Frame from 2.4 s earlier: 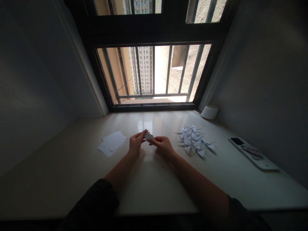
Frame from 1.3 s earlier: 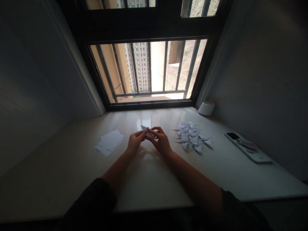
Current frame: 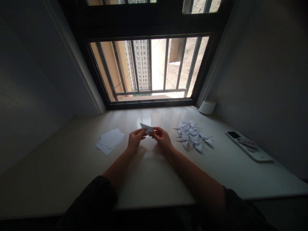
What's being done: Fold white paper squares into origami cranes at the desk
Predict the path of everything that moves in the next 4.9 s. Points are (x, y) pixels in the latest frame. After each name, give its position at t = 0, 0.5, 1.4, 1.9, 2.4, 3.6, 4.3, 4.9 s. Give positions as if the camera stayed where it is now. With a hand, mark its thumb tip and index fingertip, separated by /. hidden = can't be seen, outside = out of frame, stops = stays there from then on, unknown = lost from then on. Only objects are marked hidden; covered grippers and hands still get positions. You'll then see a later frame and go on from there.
left hand: (147, 128)/(148, 129) (144, 127)/(145, 127) (150, 131)/(148, 123) (149, 132)/(148, 125) (152, 136)/(152, 129) (149, 133)/(148, 123) stops
right hand: (150, 133)/(151, 130) (148, 137)/(150, 130) (150, 133)/(150, 133) (151, 133)/(151, 132) (155, 133)/(152, 128) (155, 132)/(153, 129) (157, 130)/(157, 132) (153, 133)/(153, 127)

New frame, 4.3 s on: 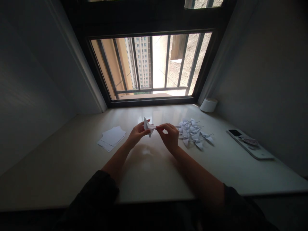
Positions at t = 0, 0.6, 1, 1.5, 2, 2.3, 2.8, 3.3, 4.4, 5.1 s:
left hand: (151, 131)/(150, 120) (150, 131)/(148, 122) (150, 132)/(149, 123) (150, 130)/(150, 124) (150, 130)/(150, 124) (149, 130)/(150, 124) (147, 129)/(147, 122) (150, 133)/(150, 125) (152, 132)/(151, 122) (151, 130)/(152, 126)
right hand: (158, 128)/(157, 130) (154, 130)/(153, 124) (154, 130)/(153, 126) (153, 130)/(153, 128) (153, 131)/(153, 129) (153, 131)/(152, 129) (152, 131)/(153, 123) (151, 133)/(151, 126) (153, 130)/(153, 125) (153, 129)/(153, 125)

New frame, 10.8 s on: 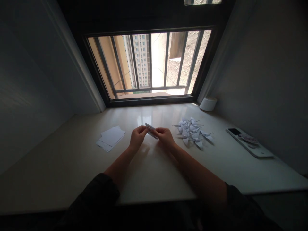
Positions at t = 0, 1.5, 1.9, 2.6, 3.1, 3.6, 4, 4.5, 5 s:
left hand: (150, 128)/(151, 129) (143, 124)/(147, 126) (149, 127)/(150, 128) (147, 126)/(148, 127) (146, 125)/(148, 128) (149, 127)/(150, 130) (150, 130)/(149, 135) (149, 127)/(151, 129) (149, 127)/(150, 127)
right hand: (152, 130)/(152, 134) (149, 134)/(151, 138) (153, 129)/(155, 136) (149, 133)/(152, 139) (151, 131)/(150, 138) (153, 128)/(151, 132) (153, 131)/(155, 130) (154, 131)/(152, 125) (152, 131)/(151, 125)

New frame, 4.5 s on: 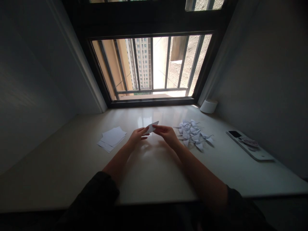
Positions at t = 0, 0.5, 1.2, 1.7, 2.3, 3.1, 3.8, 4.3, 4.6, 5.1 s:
left hand: (149, 128)/(151, 130) (150, 128)/(151, 129) (148, 128)/(148, 127) (147, 127)/(147, 124) (151, 129)/(148, 119) (151, 130)/(151, 128) (152, 130)/(151, 128) (151, 129)/(150, 127) (149, 128)/(149, 126) (150, 129)/(148, 125)

